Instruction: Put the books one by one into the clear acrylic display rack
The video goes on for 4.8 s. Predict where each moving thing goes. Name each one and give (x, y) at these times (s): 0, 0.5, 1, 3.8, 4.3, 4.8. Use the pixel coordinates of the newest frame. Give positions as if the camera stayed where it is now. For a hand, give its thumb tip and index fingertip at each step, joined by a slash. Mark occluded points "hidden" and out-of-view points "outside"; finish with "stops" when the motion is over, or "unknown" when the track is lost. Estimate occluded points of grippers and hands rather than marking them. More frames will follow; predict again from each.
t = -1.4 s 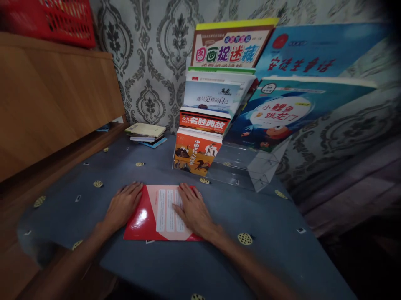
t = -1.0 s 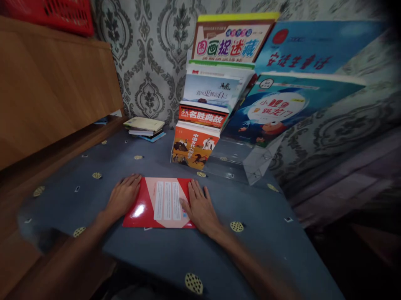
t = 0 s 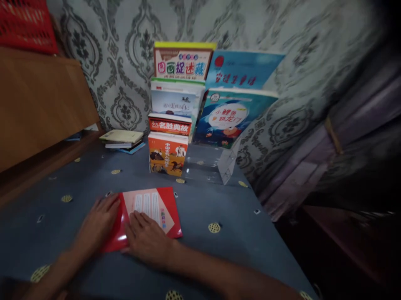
left hand: (111, 213)/(121, 203) (143, 244)/(146, 221) (145, 235)/(148, 222) (120, 220)/(123, 206) (123, 197)/(126, 190) (123, 198)/(128, 193)
right hand: (118, 253)/(126, 222) (152, 205)/(147, 195) (153, 202)/(150, 193) (158, 215)/(166, 206) (156, 216)/(162, 201) (129, 199)/(122, 188)

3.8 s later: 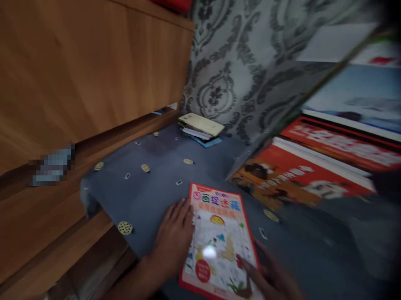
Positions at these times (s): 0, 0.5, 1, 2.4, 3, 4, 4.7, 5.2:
left hand: (189, 224)/(192, 208) (195, 199)/(197, 189) (194, 199)/(198, 195) (194, 199)/(197, 191) (196, 199)/(198, 191) (249, 259)/(260, 261) (225, 296)/outside (227, 292)/outside
right hand: (242, 257)/(240, 238) (245, 262)/(240, 232) (202, 206)/(195, 187) (229, 226)/(231, 207) outside/(241, 263) (265, 231)/(247, 215) (240, 244)/(236, 222) (248, 251)/(235, 227)

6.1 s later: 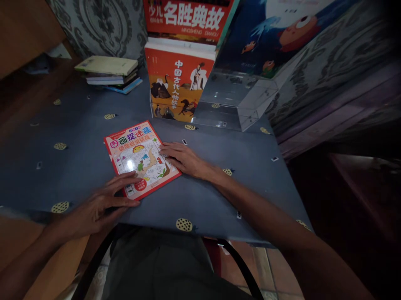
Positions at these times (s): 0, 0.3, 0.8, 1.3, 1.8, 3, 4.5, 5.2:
left hand: (123, 203)/(141, 203) (114, 197)/(126, 201) (111, 139)/(118, 139) (105, 138)/(113, 131) (107, 138)/(113, 133) (109, 139)/(114, 132) (153, 188)/(151, 166) (129, 201)/(131, 179)
right hand: (166, 159)/(156, 155) (166, 160)/(157, 156) (135, 218)/(123, 207) (112, 191)/(104, 173) (122, 154)/(125, 136) (114, 216)/(113, 185) (166, 164)/(156, 158) (122, 164)/(114, 158)

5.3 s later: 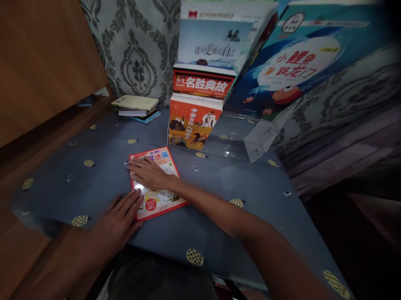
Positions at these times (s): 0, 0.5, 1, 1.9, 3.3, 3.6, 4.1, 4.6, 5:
left hand: (143, 222)/(145, 199) (142, 221)/(145, 199) (156, 222)/(173, 212) (174, 218)/(177, 190) (140, 168)/(130, 146) (140, 167)/(134, 148) (142, 166)/(138, 152) (143, 166)/(140, 153) (143, 167)/(144, 155)
right hand: (130, 176)/(127, 169) (150, 160)/(151, 150) (156, 157)/(155, 151) (159, 162)/(158, 153) (139, 164)/(134, 160) (142, 162)/(137, 159) (144, 162)/(140, 158) (167, 163)/(165, 162) (174, 164)/(174, 159)

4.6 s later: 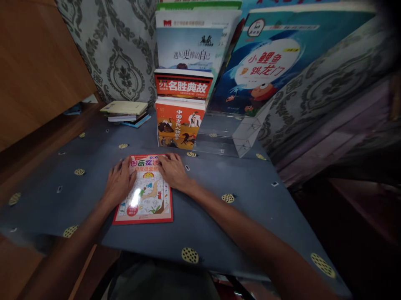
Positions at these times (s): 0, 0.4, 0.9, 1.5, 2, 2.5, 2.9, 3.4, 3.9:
left hand: (135, 170)/(131, 157) (135, 171)/(136, 160) (160, 171)/(166, 166) (161, 200)/(172, 195) (155, 213)/(168, 209) (142, 167)/(148, 161) stops
right hand: (159, 165)/(157, 164) (166, 166)/(165, 161) (175, 162)/(165, 156) (168, 164)/(165, 157) (169, 164)/(164, 158) (152, 183)/(144, 181) (120, 220)/(104, 229) (152, 217)/(132, 226) (179, 215)/(161, 222)

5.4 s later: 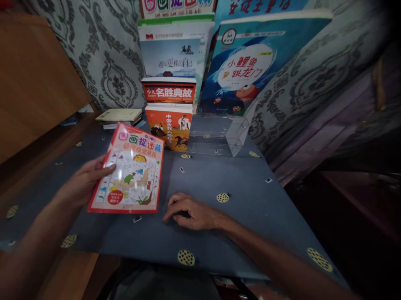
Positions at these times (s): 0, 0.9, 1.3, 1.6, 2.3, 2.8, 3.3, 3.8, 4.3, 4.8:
thin red picture book: (130, 168) (153, 203) (155, 202) (156, 203) (156, 203) (156, 203) (154, 202) (153, 202) (153, 202) (153, 197)
left hand: (122, 167)/(123, 154) (145, 235)/(155, 223) (142, 239)/(152, 228) (147, 238)/(157, 214) (138, 198)/(140, 189) (138, 199)/(140, 188) (163, 197)/(166, 182) (185, 240)/(201, 232) (179, 234)/(186, 222) (169, 216)/(179, 212)
right hand: (173, 218)/(163, 224) (133, 211)/(121, 212) (115, 221)/(109, 216) (122, 193)/(119, 185) (135, 182)/(126, 181) (182, 183)/(170, 180) (191, 183)/(179, 180) stops

